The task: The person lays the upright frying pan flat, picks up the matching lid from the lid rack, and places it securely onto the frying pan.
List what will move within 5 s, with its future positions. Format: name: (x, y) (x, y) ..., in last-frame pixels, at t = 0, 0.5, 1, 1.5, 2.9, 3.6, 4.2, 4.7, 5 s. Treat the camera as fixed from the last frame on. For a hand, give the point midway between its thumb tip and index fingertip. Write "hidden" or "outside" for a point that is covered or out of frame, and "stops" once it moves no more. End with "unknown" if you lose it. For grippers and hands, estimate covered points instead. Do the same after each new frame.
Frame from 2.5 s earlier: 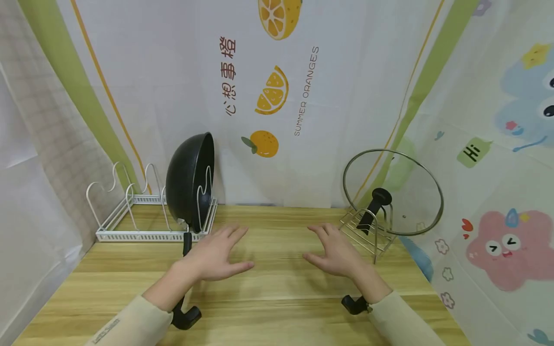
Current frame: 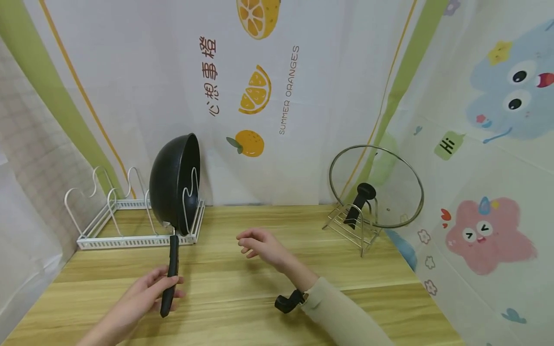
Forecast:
left hand: (172, 274) (181, 277) (185, 277) (183, 277) (177, 282) (177, 278) (176, 278) (175, 279) (175, 282)
right hand: (233, 241) (223, 242) (208, 244) (195, 245) (157, 241) (154, 237) (156, 239) (161, 240) (162, 242)

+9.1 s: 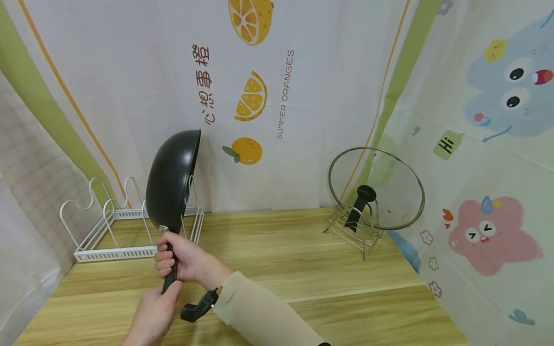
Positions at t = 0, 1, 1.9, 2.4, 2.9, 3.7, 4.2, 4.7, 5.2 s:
black frying pan: (172, 181) (167, 170) (163, 162) (163, 159) (163, 155) (169, 153) (170, 149) (171, 150) (177, 152)
right hand: (156, 248) (150, 243) (145, 241) (145, 239) (147, 238) (151, 237) (152, 236) (152, 236) (158, 235)

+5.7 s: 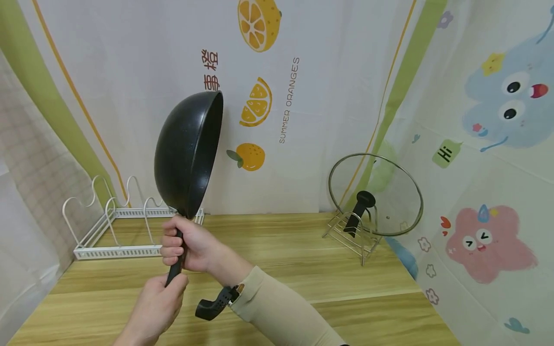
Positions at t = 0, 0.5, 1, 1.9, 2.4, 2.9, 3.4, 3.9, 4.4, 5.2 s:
black frying pan: (189, 154) (197, 156) (206, 159) (224, 166) (232, 172) (240, 176) (247, 179) (252, 186) (258, 189) (263, 194)
left hand: (177, 288) (178, 290) (179, 289) (177, 283) (180, 279) (184, 275) (191, 275) (196, 275) (200, 276) (206, 277)
right hand: (165, 233) (172, 232) (178, 227) (188, 224) (195, 223) (202, 223) (211, 224) (216, 225) (221, 227) (226, 231)

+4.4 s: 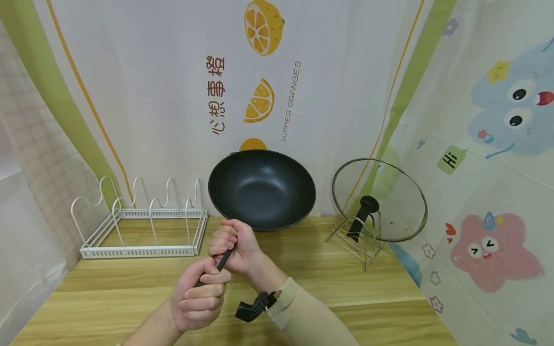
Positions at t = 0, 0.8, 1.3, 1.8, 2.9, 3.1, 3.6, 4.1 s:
black frying pan: (261, 191) (266, 197) (268, 201) (268, 204) (271, 211) (271, 212) stops
left hand: (204, 277) (209, 278) (212, 279) (215, 280) (219, 284) (220, 285) stops
right hand: (225, 228) (229, 233) (232, 235) (234, 237) (237, 243) (237, 244) stops

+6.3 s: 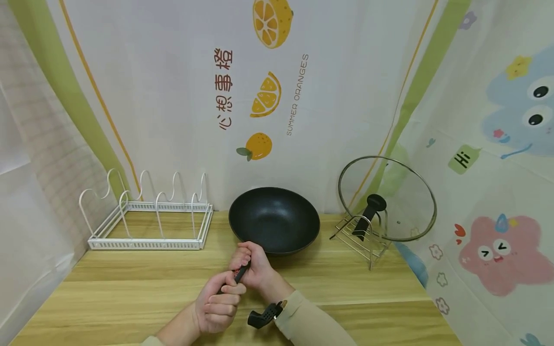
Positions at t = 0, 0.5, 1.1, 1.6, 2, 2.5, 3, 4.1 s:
left hand: (224, 288) (224, 287) (226, 286) (226, 287) (230, 282) (229, 281) (221, 278) (225, 270)
right hand: (240, 250) (240, 250) (239, 250) (238, 250) (236, 252) (235, 257) (253, 266) (310, 241)

